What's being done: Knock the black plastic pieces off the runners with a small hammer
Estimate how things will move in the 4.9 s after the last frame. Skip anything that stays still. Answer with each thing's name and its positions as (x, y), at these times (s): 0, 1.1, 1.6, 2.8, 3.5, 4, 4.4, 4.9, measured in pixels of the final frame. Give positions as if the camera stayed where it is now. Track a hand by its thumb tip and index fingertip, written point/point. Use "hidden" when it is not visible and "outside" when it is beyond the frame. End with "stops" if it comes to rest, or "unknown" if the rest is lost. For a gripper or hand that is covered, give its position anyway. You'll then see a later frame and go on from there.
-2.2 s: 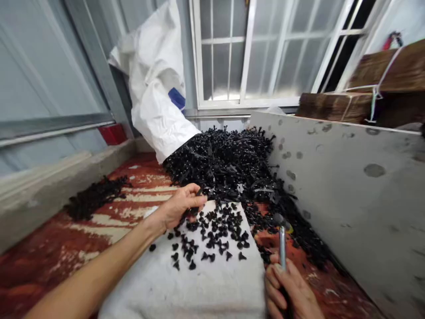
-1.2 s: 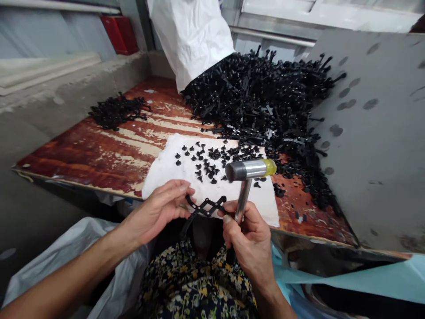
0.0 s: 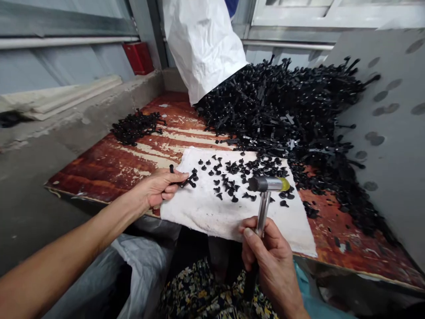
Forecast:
small hammer with yellow and black head: (264, 209) (260, 207) (259, 208) (208, 173) (207, 174) (211, 159) (213, 162) (213, 165)
right hand: (243, 224)/(244, 227) (241, 219)/(242, 226) (241, 219)/(242, 227) (232, 197)/(210, 175) (232, 197)/(210, 174) (234, 194)/(211, 169) (235, 189)/(215, 165) (235, 189)/(216, 166)

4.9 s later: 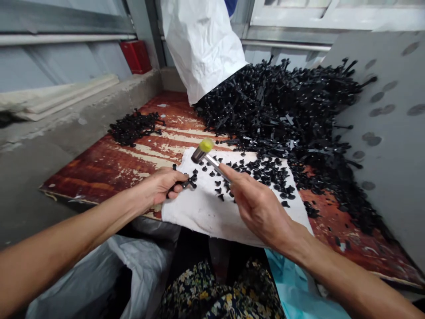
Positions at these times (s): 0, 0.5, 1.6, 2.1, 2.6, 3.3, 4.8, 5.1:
small hammer with yellow and black head: (215, 166) (246, 185) (245, 186) (214, 167) (213, 156) (224, 167) (253, 182) (252, 182)
black plastic lattice runner: (184, 183) (189, 185) (187, 185) (188, 184) (189, 185) (205, 188) (189, 169) (189, 169)
left hand: (191, 181)/(186, 176) (194, 174)/(189, 179) (193, 175)/(183, 182) (192, 174)/(182, 180) (194, 175)/(184, 181) (205, 181)/(199, 183) (195, 160)/(192, 167) (196, 159)/(192, 167)
right hand: (237, 190)/(218, 166) (253, 202)/(245, 183) (254, 205)/(245, 184) (233, 186)/(216, 166) (230, 184)/(212, 163) (215, 180)/(219, 182) (254, 195)/(251, 192) (253, 195)/(251, 192)

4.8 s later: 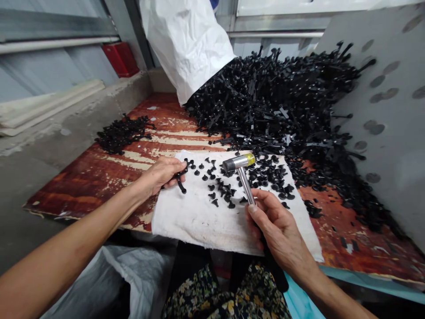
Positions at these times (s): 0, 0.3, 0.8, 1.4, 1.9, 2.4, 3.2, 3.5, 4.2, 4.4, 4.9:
small hammer with yellow and black head: (246, 186) (246, 186) (246, 186) (207, 157) (211, 148) (239, 179) (252, 189) stops
left hand: (186, 164)/(183, 172) (187, 164)/(183, 173) (187, 164)/(182, 173) (188, 165)/(183, 172) (192, 168)/(184, 174) (179, 170)/(172, 161) (182, 170)/(178, 176) (191, 171)/(186, 177) stops
right hand: (247, 201)/(246, 196) (247, 201)/(245, 196) (249, 204)/(244, 195) (225, 175)/(209, 156) (228, 175)/(209, 153) (248, 197)/(238, 176) (257, 206)/(249, 189) stops

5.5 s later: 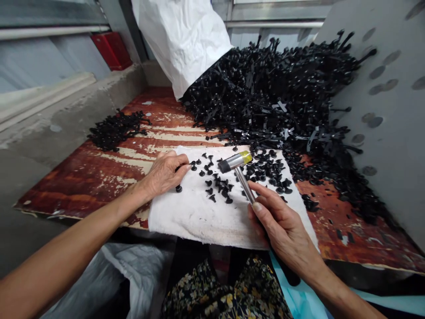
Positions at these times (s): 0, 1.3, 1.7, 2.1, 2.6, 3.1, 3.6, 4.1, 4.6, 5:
small hammer with yellow and black head: (245, 185) (205, 154) (317, 180) (339, 190) (342, 188) (342, 191) (349, 191) (266, 182) (227, 200) (246, 193)
black plastic lattice runner: (182, 175) (183, 177) (148, 149) hidden hidden hidden hidden hidden hidden hidden
black plastic lattice runner: hidden hidden hidden hidden hidden hidden (210, 121) (237, 205) (207, 223) (209, 210)
left hand: (188, 167)/(185, 173) (188, 168)/(186, 174) (154, 143)/(153, 146) (211, 126)/(211, 131) (209, 135)/(211, 133) (214, 144)/(213, 142) (213, 130)/(213, 124) (249, 224)/(238, 211) (217, 211)/(207, 210) (213, 214)/(206, 214)
right hand: (253, 204)/(243, 186) (232, 179)/(208, 155) (315, 190)/(306, 180) (331, 195)/(323, 189) (340, 197)/(321, 188) (339, 199)/(322, 188) (345, 201)/(327, 197) (256, 200)/(250, 204) (214, 216)/(214, 220) (220, 209)/(226, 210)

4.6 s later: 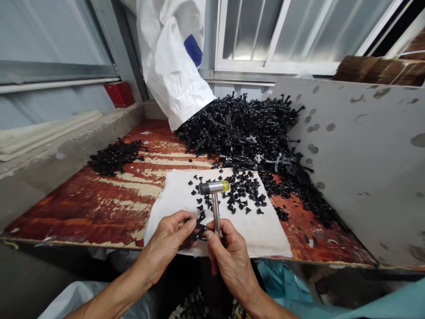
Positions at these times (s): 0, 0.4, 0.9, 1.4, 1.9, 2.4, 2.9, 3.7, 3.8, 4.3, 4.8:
small hammer with yellow and black head: (216, 212) (230, 205) (219, 209) (218, 201) (239, 211) (239, 212) (238, 213) (211, 183) (206, 190) (217, 171) (204, 174)
black plastic lattice runner: (199, 232) (201, 222) (187, 220) (192, 234) (182, 204) (181, 204) (182, 204) (181, 203) (181, 202) (181, 203) (178, 208)
left hand: (207, 217)/(200, 222) (204, 221)/(199, 226) (196, 210)/(188, 224) (206, 214)/(193, 225) (193, 191)/(187, 198) (187, 191)/(188, 198) (187, 191)/(186, 200) (187, 192)/(181, 200) (188, 192)/(181, 200) (189, 193)/(182, 201) (195, 198)/(184, 206)
right hand: (205, 224)/(206, 231) (210, 219)/(215, 222) (207, 225)/(207, 224) (207, 212)/(209, 213) (227, 221)/(226, 222) (226, 222)/(225, 223) (227, 223)/(226, 224) (230, 205)/(214, 185) (229, 207)/(212, 189) (231, 198)/(214, 179) (212, 188)/(205, 185)

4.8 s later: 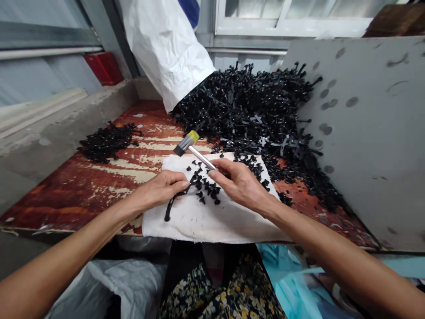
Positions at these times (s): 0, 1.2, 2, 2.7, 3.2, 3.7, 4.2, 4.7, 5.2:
small hammer with yellow and black head: (203, 159) (233, 186) (238, 191) (238, 192) (238, 193) (220, 168) (205, 152) (201, 163) (206, 149)
black plastic lattice runner: (175, 197) (177, 169) stops
left hand: (193, 185)/(182, 194) (184, 168)/(179, 167) (182, 167)/(180, 168) (182, 168)/(180, 168) (183, 168)/(180, 168) (185, 169)/(181, 168) (185, 170)/(180, 169) (183, 170)/(180, 169) (182, 169)/(179, 169)
right hand: (212, 175)/(204, 172) (236, 200)/(236, 202) (242, 206)/(239, 208) (242, 206)/(239, 209) (240, 207)/(236, 208) (234, 192)/(220, 172) (225, 178)/(207, 158) (224, 180)/(206, 163) (226, 171)/(210, 153)

